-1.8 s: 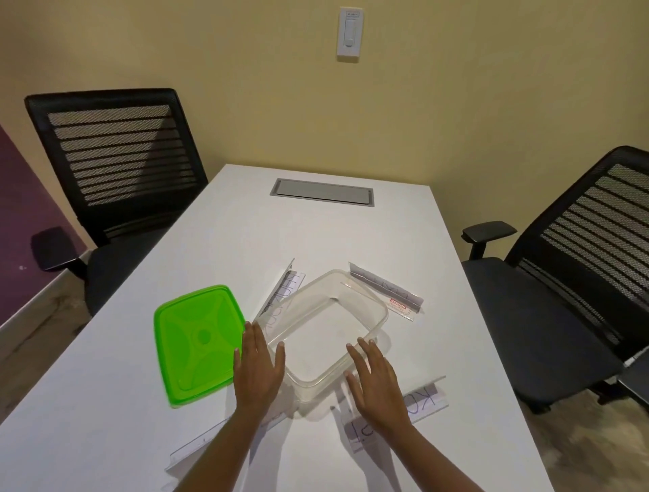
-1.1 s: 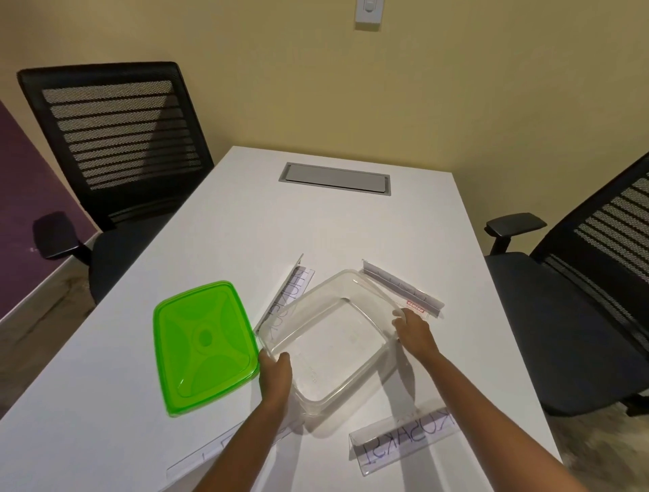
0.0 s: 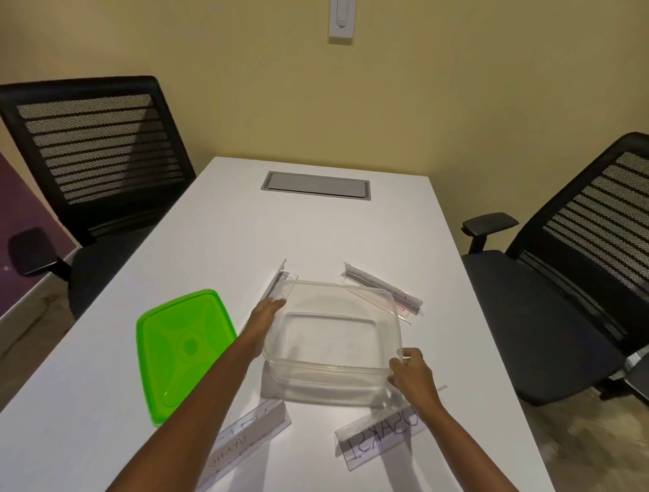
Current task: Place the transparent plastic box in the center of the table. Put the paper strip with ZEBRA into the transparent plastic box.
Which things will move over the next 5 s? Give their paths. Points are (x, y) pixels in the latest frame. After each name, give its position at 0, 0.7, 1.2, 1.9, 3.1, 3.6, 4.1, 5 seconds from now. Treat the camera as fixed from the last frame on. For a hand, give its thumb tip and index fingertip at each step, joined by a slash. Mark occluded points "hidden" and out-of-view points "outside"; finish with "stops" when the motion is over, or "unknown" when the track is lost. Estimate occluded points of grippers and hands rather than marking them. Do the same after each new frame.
ZEBRA paper strip in holder: (386, 430) (386, 430) (396, 436) (414, 426) (409, 374) (343, 330) (332, 325) (333, 330)
left hand: (286, 299)/(277, 300) (291, 326)/(279, 300) (337, 418)/(329, 407) (349, 437)/(349, 428) (325, 366)/(333, 350) (278, 322)/(288, 310) (293, 314)/(303, 302) (311, 332)/(300, 314)
right hand: (395, 362)/(398, 353) (420, 360)/(424, 349) (446, 387)/(454, 385) (454, 418)/(455, 413) (460, 370)/(467, 335) (395, 329)/(399, 317) (360, 332)/(372, 310) (350, 336)/(366, 317)

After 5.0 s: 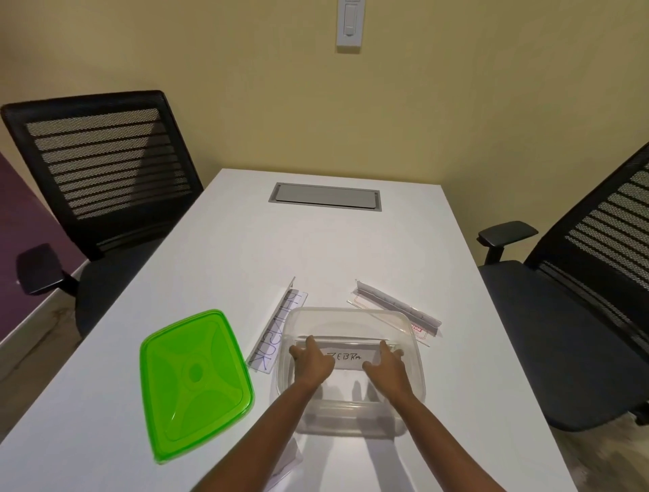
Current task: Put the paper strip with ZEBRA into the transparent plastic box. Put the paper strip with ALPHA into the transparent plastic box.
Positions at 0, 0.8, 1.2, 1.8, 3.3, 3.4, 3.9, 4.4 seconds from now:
ALPHA paper strip in holder: (284, 465) (284, 465) outside outside (285, 395) (301, 389) (353, 369) (352, 383)
left hand: (323, 359)/(311, 337) (257, 415)/(268, 380) (229, 488)/(232, 480) outside/(206, 487) (236, 392)/(212, 351) (253, 385)/(229, 339) (300, 365)/(297, 334) (295, 361)/(295, 356)
right hand: (365, 363)/(381, 341) (326, 433)/(302, 416) (290, 470)/(278, 435) (290, 450)/(282, 426) (334, 407)/(332, 384) (350, 401)/(347, 379) (393, 376)/(382, 342) (393, 382)/(377, 355)

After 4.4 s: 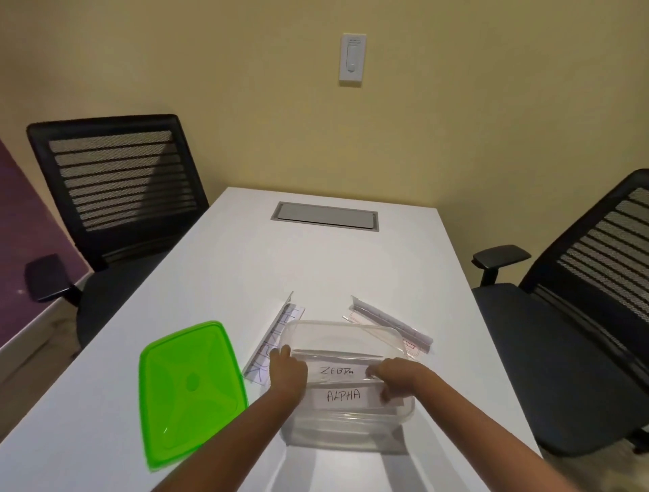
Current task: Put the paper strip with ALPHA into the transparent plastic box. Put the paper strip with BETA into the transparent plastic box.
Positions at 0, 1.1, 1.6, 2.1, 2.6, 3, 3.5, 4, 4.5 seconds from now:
ALPHA paper strip in holder: (344, 396) (339, 408) stops
BETA paper strip in holder: (272, 339) (272, 339) (272, 339) (269, 330) (270, 330) (266, 329) (238, 323) (268, 311) (285, 326)
left hand: (289, 373)/(290, 368) (290, 386)/(290, 367) (311, 364)/(314, 355) (246, 366)/(240, 347) (238, 377)/(247, 367) (229, 365)/(240, 364) (240, 346)/(251, 350) (243, 337)/(247, 336) (232, 332)/(251, 342)
right hand: (384, 396)/(370, 370) (375, 401)/(368, 391) (347, 381)/(338, 367) (267, 357)/(261, 350) (243, 362)/(248, 362) (240, 356)/(240, 360) (243, 348)/(235, 343) (259, 334)/(273, 308) (330, 299)/(352, 286)

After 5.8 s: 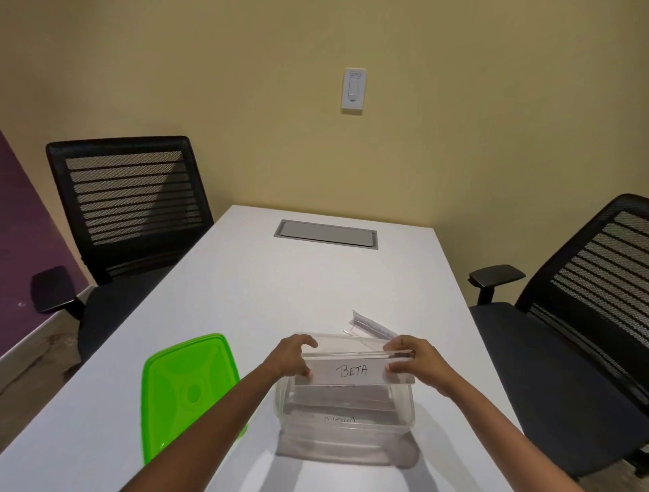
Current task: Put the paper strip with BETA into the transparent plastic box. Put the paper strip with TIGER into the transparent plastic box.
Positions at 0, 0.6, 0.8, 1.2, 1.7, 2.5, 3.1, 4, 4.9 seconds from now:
BETA paper strip in holder: (352, 369) (345, 373) (344, 378) (342, 382) stops
TIGER paper strip in holder: (373, 328) (373, 328) (373, 328) (373, 328) (373, 328) (397, 340) (389, 337) (394, 319) (366, 328)
left hand: (308, 375)/(314, 346) (299, 360)/(305, 354) (298, 361)/(305, 356) (298, 360)/(304, 359) (296, 365)/(306, 367) (393, 355)/(388, 357) (394, 333)/(379, 360) (377, 298)/(376, 310) (341, 321)/(346, 327)
right hand: (387, 369)/(385, 353) (387, 368)/(380, 360) (387, 368)/(380, 363) (385, 368)/(378, 366) (385, 367)/(379, 365) (435, 358)/(428, 356) (432, 359)/(431, 362) (446, 332)/(440, 325) (418, 344)/(406, 345)

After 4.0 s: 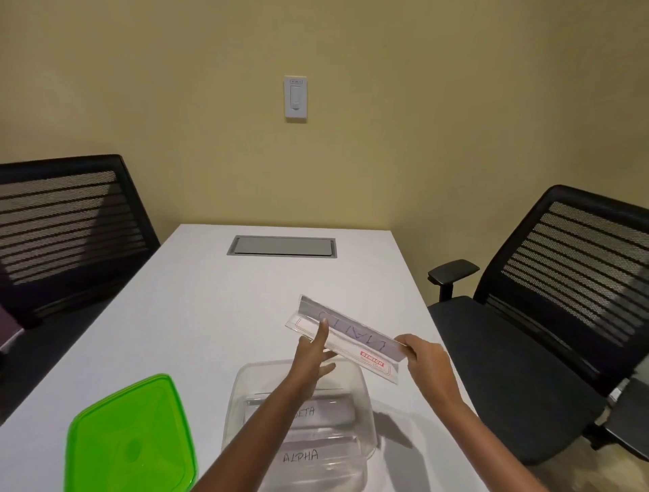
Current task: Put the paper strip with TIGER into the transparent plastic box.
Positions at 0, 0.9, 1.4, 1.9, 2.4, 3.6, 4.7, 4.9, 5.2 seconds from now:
TIGER paper strip in holder: (347, 338) (306, 369) (319, 391) (301, 392) (306, 411) (299, 450) stops
left hand: (327, 319)/(329, 329) (286, 352)/(291, 358) (290, 355)/(296, 363) (320, 391)/(326, 394) (283, 425)/(291, 408) (268, 456)/(281, 423) (274, 410)/(275, 390) (245, 425)/(252, 404) (190, 472)/(185, 446)
right hand: (400, 346)/(394, 338) (368, 367)/(357, 368) (341, 395)/(357, 353) (316, 454)/(314, 396) (343, 391)/(320, 339) (322, 454)/(316, 421) (311, 428)/(308, 407) (276, 402)/(269, 387) (201, 431)/(190, 413)

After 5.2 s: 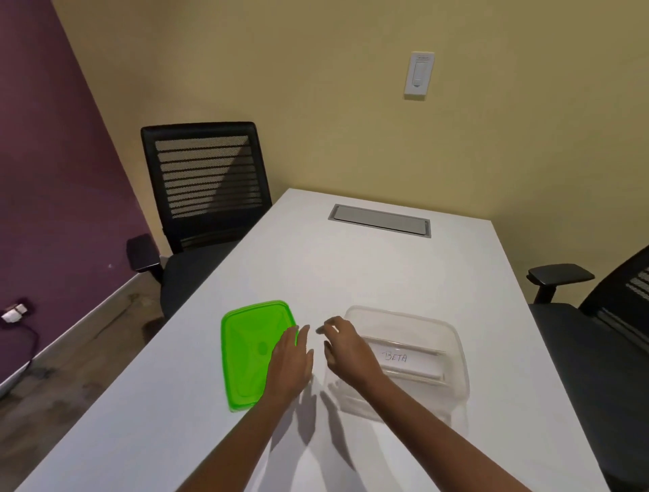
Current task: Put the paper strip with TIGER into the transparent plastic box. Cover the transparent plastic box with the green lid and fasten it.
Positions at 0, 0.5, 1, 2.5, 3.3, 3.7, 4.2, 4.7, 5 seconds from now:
transparent plastic box: (402, 365) (402, 365) (402, 365) (402, 365) (402, 365) (402, 365) (402, 365) (402, 365) (400, 397)
green plastic lid: (256, 350) (262, 350) (258, 352) (414, 290) (399, 336) (400, 339) (401, 345) stops
left hand: (314, 369)/(309, 351) (247, 372)/(222, 365) (241, 380)/(221, 380) (355, 292)/(368, 296) (339, 343)/(339, 336) (344, 342)/(342, 336) (342, 347)/(344, 347) (348, 358)/(343, 367) (349, 362)/(344, 367)
right hand: (330, 339)/(320, 325) (298, 378)/(308, 369) (295, 377)/(301, 375) (460, 311)/(477, 306) (463, 369)/(461, 366) (459, 374)/(460, 374) (463, 382)/(465, 377) (461, 382)/(464, 383) (458, 385)/(459, 396)

